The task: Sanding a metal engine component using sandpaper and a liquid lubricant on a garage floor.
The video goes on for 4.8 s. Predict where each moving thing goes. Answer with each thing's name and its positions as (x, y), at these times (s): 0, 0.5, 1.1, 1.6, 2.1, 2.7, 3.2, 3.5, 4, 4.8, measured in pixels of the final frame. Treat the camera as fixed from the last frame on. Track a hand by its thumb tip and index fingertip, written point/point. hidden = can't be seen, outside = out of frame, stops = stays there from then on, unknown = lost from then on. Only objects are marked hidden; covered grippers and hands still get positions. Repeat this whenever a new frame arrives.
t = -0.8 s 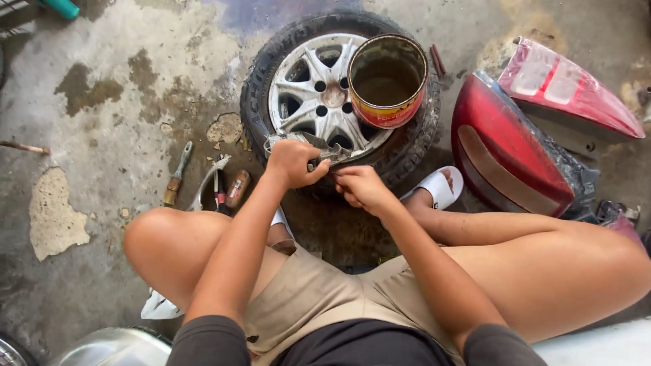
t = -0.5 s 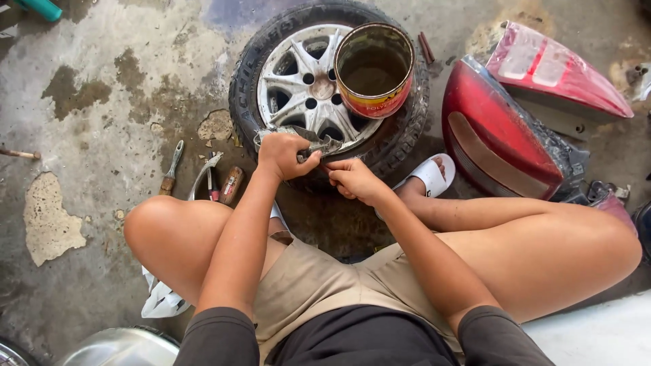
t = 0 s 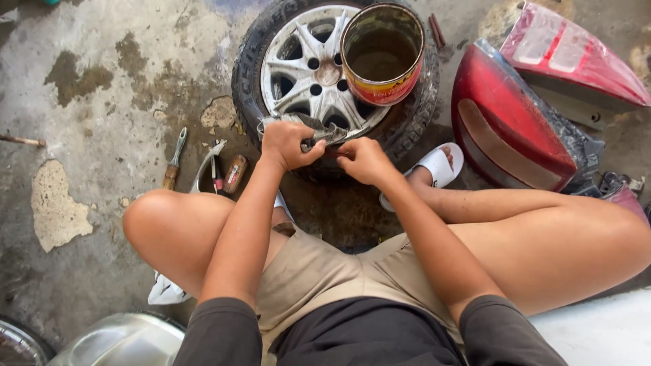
grey metal engine component: (302, 131) (302, 131) (301, 130) (301, 128) (302, 124) (305, 125) (305, 125) (305, 118) (304, 118) (304, 123)
sandpaper-wrapped stick with orange handle: (351, 156) (354, 155) (359, 162) (371, 155) (360, 148) (359, 147) (378, 141) (371, 143) (367, 148) (359, 149)
left hand: (323, 142)/(299, 146) (323, 144)/(301, 145) (323, 143)/(301, 145) (326, 143)/(301, 144) (329, 137)/(304, 139) (331, 135)/(306, 134) (332, 127)/(307, 133) (335, 123)/(311, 126) (338, 129)/(316, 135) (331, 126)/(307, 130)
right hand: (340, 161)/(338, 154) (341, 161)/(342, 151) (333, 158)/(340, 158) (347, 148)/(351, 153) (340, 146)/(340, 148) (339, 145)/(342, 149) (352, 139)/(355, 145) (347, 142)/(346, 141) (345, 148)/(345, 150) (332, 148)/(338, 152)

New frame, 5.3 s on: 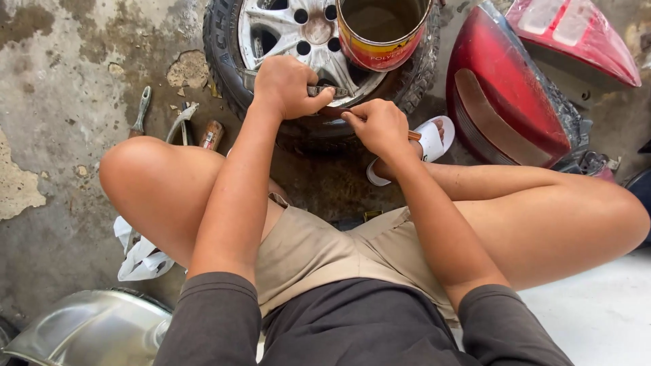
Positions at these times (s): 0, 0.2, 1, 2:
sandpaper-wrapped stick with orange handle: (371, 122) (363, 121) (392, 123) (355, 115)
right hand: (348, 117)/(355, 122) (334, 115)/(340, 114) (379, 119)/(383, 125) (330, 108)/(343, 114)

